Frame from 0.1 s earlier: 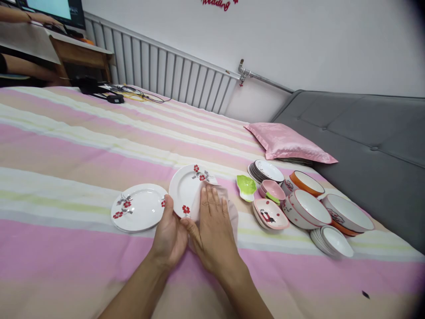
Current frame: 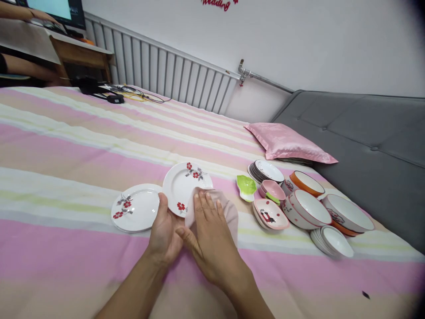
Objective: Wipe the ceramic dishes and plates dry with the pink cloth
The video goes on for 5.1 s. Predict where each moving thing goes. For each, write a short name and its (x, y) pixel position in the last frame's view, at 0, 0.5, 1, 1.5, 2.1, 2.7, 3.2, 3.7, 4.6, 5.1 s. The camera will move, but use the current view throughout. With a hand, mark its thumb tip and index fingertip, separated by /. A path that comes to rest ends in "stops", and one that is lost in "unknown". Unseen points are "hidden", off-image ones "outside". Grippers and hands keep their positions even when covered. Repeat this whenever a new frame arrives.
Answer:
white plate with red flowers: (187, 189) (198, 189) (218, 205) (218, 219) (198, 195) (217, 205) (215, 214) (202, 197) (213, 212) (201, 191)
pink cloth: (222, 217) (220, 219) (233, 208) (225, 226) (212, 229) (229, 226) (229, 229) (221, 221) (229, 228) (214, 223)
left hand: (165, 193)/(183, 181) (175, 201)/(189, 191) (194, 208)/(213, 195) (200, 209)/(218, 203) (175, 196)/(189, 185) (212, 219)/(216, 221) (221, 229)/(220, 236) (210, 212)/(211, 208) (214, 223)/(215, 226) (202, 206)/(203, 195)
right hand: (180, 228)/(196, 193) (163, 243)/(175, 198) (189, 215)/(201, 181) (228, 193)/(226, 181) (219, 198)/(217, 196) (238, 192)/(236, 188) (235, 196)/(232, 194) (225, 195)/(227, 201) (236, 198)/(235, 203) (222, 196)/(223, 202)

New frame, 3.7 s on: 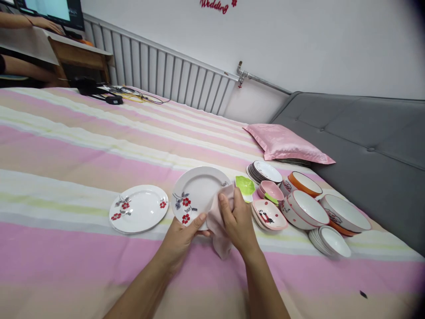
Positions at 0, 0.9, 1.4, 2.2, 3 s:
white plate with red flowers: (201, 198) (213, 213) (200, 192) (211, 214) (186, 192)
pink cloth: (220, 222) (228, 229) (213, 224) (226, 224) (210, 236)
left hand: (209, 213)/(209, 209) (213, 223)/(214, 227) (201, 207)/(202, 196) (204, 213)/(207, 211) (185, 195)/(182, 192)
right hand: (223, 195)/(225, 202) (234, 199)/(234, 204) (220, 196)/(222, 202) (230, 197)/(237, 204) (224, 205)/(224, 193)

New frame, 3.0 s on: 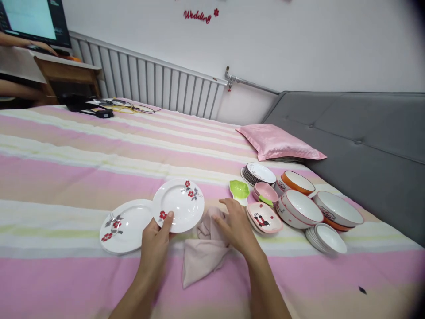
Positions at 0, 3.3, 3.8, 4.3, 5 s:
white plate with red flowers: (179, 205) (213, 185) stops
white plate with red flowers: (128, 225) (154, 195) (154, 199) (190, 200) (194, 208)
pink cloth: (206, 248) (211, 250) (211, 250) (211, 250) (224, 222)
left hand: (174, 212)/(173, 207) (142, 200)/(133, 198) (139, 193)/(130, 192) (178, 197)/(175, 195) (180, 200)/(182, 195)

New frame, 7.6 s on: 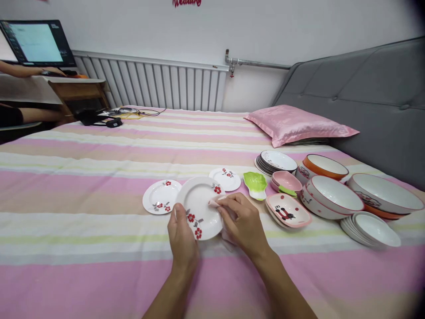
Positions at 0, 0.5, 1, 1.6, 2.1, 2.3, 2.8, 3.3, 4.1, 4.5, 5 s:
white plate with red flowers: (201, 207) (223, 222) (208, 213) (219, 223) (210, 215) (200, 211) (201, 213) (220, 226) (222, 237) (223, 239) (219, 229)
pink cloth: (224, 218) (228, 211) (220, 230) (231, 208) (221, 231) (237, 248) (249, 213) (271, 199) (228, 212) (231, 212) (239, 213)
left hand: (179, 202)/(188, 193) (201, 207)/(216, 203) (181, 204)/(199, 208) (196, 205)/(213, 205) (184, 202)/(200, 212) (171, 201)/(185, 198) (177, 199)/(191, 198) (200, 205)/(208, 224) (209, 211)/(209, 231) (208, 210)/(210, 230) (193, 201)/(208, 203)
right hand: (222, 207)/(214, 202) (225, 205)/(217, 201) (209, 236)/(201, 238) (227, 204)/(220, 203) (212, 237)/(204, 242) (226, 241)/(220, 245) (270, 185)/(271, 188) (304, 185)/(305, 189) (221, 212)/(221, 208) (227, 215)/(217, 206) (229, 208)/(222, 205)

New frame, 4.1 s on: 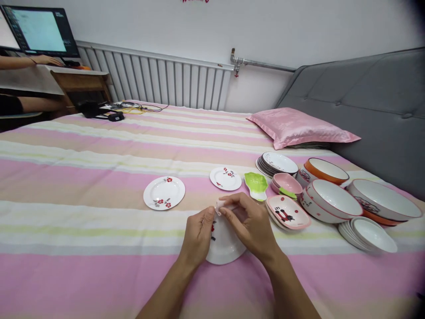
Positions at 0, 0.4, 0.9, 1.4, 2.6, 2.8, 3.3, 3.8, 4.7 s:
white plate with red flowers: (224, 234) (225, 236) (221, 226) (194, 206) (188, 205) (188, 205) (211, 219) (222, 232) (223, 238)
pink cloth: (229, 210) (232, 211) (240, 213) (230, 228) (233, 225) (235, 226) (248, 209) (228, 219) (232, 228)
left hand: (213, 209)/(211, 228) (212, 207)/(212, 227) (197, 197)/(210, 200) (164, 197)/(175, 196) (159, 198)/(170, 195) (159, 198)/(171, 195) (192, 198)/(202, 208) (209, 206)/(212, 225) (210, 205)/(215, 226)
right hand: (225, 210)/(225, 205) (230, 212)/(221, 203) (233, 206)/(226, 203) (228, 217)/(217, 205) (250, 232)/(236, 221) (248, 219)/(237, 220) (268, 187)/(268, 188) (230, 206)/(221, 214) (222, 212)/(230, 214)

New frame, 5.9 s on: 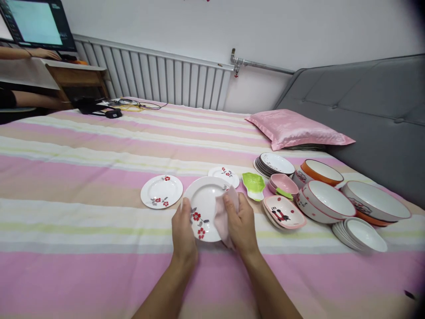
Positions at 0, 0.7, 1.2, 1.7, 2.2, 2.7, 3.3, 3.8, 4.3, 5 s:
white plate with red flowers: (209, 208) (217, 230) (205, 215) (210, 209) (220, 232) (216, 236) (214, 238) (214, 233) (208, 219) (203, 212)
pink cloth: (225, 217) (233, 229) (224, 218) (228, 219) (237, 229) (231, 231) (230, 237) (232, 233) (229, 225) (227, 227)
left hand: (186, 197)/(195, 191) (214, 207)/(216, 216) (195, 197)/(196, 194) (197, 198)/(199, 191) (219, 212)/(220, 216) (215, 209)/(218, 216) (217, 212)/(217, 221) (213, 209)/(215, 216) (199, 199)/(201, 198) (187, 197)/(187, 193)
right hand: (228, 196)/(228, 203) (225, 207)/(230, 216) (222, 199)/(220, 203) (229, 196)/(223, 200) (227, 209)/(234, 219) (222, 211)/(220, 191) (221, 216)/(220, 220) (223, 210)/(224, 218) (225, 203)/(222, 208) (221, 203)/(213, 199)

